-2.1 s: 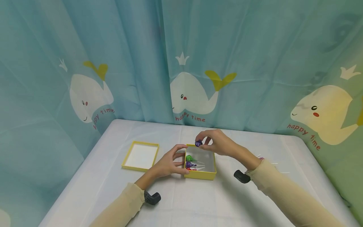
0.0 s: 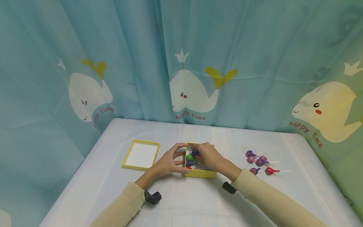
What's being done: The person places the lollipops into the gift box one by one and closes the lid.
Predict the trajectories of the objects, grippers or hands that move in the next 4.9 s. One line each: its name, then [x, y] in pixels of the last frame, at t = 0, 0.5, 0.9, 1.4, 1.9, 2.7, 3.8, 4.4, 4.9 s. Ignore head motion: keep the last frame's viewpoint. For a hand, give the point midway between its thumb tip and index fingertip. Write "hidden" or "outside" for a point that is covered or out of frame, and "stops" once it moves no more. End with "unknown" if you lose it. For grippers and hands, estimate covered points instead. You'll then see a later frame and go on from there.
right hand: [192, 155] [195, 154] [197, 152] [198, 153] [203, 152] [241, 155] [271, 169] [272, 173] [272, 173]

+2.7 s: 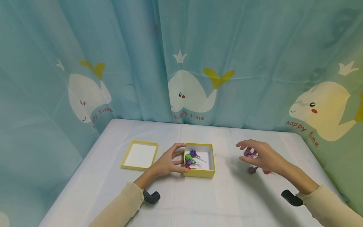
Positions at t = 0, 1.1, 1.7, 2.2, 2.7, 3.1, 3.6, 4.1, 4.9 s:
red lollipop: [267, 172] [267, 172] [270, 169] [270, 169] [271, 170] [271, 170] [267, 168] [258, 154] [239, 138]
right hand: [239, 154] [268, 167] [270, 171] [270, 171] [270, 171] [270, 171] [266, 168] [258, 156] [238, 141]

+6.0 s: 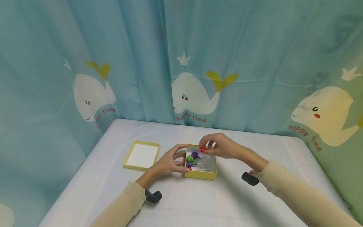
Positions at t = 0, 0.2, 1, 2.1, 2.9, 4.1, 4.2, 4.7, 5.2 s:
red lollipop: [203, 149] [198, 151] [191, 163] [189, 165] stops
right hand: [202, 151] [197, 154] [190, 164] [189, 167] [190, 167] [241, 150] [245, 151] [251, 160] [250, 164]

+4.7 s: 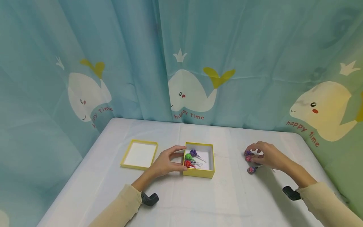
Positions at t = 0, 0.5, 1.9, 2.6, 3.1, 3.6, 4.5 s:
pink lollipop: [248, 158] [249, 158] [249, 156] [243, 153] [238, 147] [231, 145] [205, 144]
right hand: [250, 157] [249, 161] [249, 159] [243, 156] [237, 150] [230, 148] [204, 147]

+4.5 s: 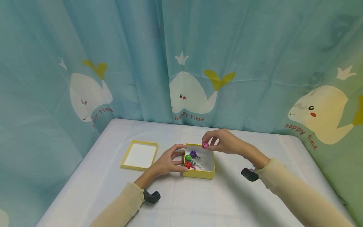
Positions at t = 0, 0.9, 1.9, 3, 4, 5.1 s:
pink lollipop: [205, 145] [193, 152] [190, 158] stops
right hand: [204, 148] [192, 153] [189, 161] [188, 159] [188, 159] [196, 155]

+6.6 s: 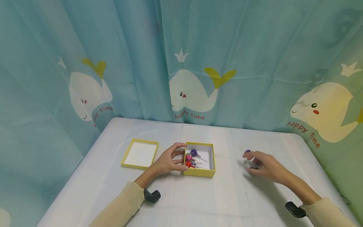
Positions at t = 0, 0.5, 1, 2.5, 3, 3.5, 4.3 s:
purple and pink lollipop: [252, 170] [252, 170] [252, 170] [245, 163] [238, 146] [228, 137] [213, 136]
right hand: [246, 164] [251, 170] [252, 172] [244, 165] [237, 148] [227, 139] [212, 140]

